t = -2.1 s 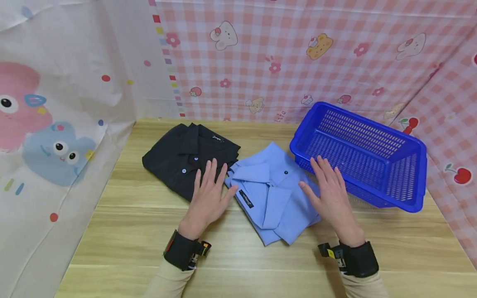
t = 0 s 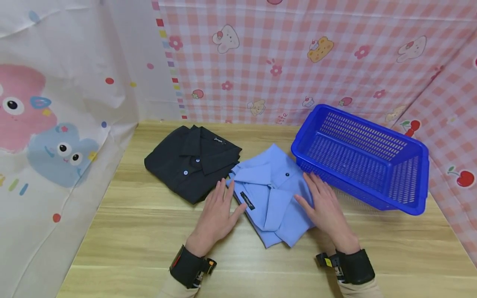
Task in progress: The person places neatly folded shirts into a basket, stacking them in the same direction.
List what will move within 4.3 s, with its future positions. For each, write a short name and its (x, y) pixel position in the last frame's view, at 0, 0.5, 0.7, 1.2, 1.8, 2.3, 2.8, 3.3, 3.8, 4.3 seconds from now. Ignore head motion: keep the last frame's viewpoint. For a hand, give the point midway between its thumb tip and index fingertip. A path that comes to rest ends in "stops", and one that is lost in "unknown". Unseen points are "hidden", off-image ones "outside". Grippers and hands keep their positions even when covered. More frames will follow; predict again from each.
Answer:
left hand: (238, 191) (236, 193) (236, 194) (238, 195) (237, 191) (238, 192) (237, 194) (236, 196) (237, 197) (241, 201)

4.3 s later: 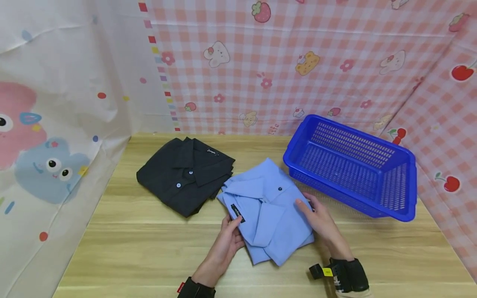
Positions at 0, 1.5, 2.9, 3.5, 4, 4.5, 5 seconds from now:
folded light blue shirt: (267, 211) (266, 212) (268, 204) (271, 200) (274, 197) (280, 194) (287, 190)
left hand: (235, 211) (244, 215) (243, 205) (246, 202) (247, 198) (254, 192) (259, 187)
right hand: (297, 194) (293, 195) (297, 190) (302, 188) (306, 186) (314, 186) (319, 186)

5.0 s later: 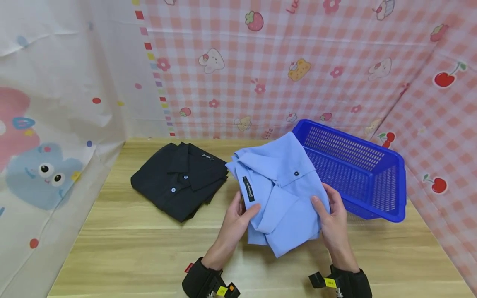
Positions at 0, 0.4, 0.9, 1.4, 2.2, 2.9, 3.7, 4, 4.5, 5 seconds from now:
folded light blue shirt: (281, 193) (287, 190) (294, 185) (300, 183) (314, 180) (320, 177) (334, 171) (339, 169) (343, 165) (350, 163)
left hand: (254, 190) (256, 187) (260, 182) (265, 182) (279, 178) (284, 173) (297, 165) (301, 162) (305, 158) (308, 155)
right hand: (313, 188) (319, 188) (324, 187) (329, 187) (342, 188) (346, 187) (361, 184) (366, 183) (369, 181) (375, 181)

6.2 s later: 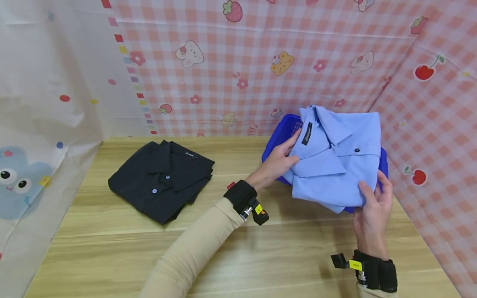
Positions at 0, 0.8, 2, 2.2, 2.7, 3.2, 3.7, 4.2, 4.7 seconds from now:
folded light blue shirt: (337, 156) (337, 150) (336, 146) (337, 146) (336, 146) (330, 150) (328, 151) (325, 152) (322, 155)
left hand: (295, 143) (297, 137) (300, 133) (300, 132) (299, 133) (295, 140) (294, 141) stops
right hand: (361, 173) (362, 167) (359, 162) (359, 162) (358, 159) (354, 161) (351, 161) (348, 162) (344, 163)

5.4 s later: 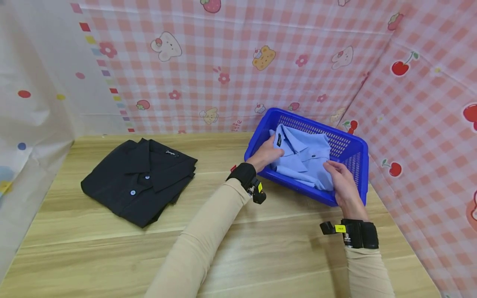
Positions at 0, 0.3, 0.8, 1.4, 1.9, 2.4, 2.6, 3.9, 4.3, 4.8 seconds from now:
left hand: (275, 142) (275, 143) (275, 143) (272, 140) (270, 140) (267, 142) (262, 149) (232, 180) (222, 186) (214, 193)
right hand: (321, 160) (324, 160) (325, 159) (325, 159) (325, 155) (326, 155) (326, 157) (317, 173) (314, 177) (306, 181)

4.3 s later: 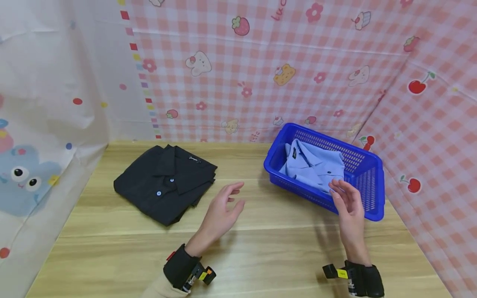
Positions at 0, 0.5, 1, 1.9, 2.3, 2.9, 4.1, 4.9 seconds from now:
left hand: (243, 190) (235, 196) (227, 199) (211, 201) (205, 203) (199, 206) (192, 214) (185, 219)
right hand: (331, 186) (323, 190) (318, 190) (302, 182) (294, 177) (288, 172) (275, 165) (268, 163)

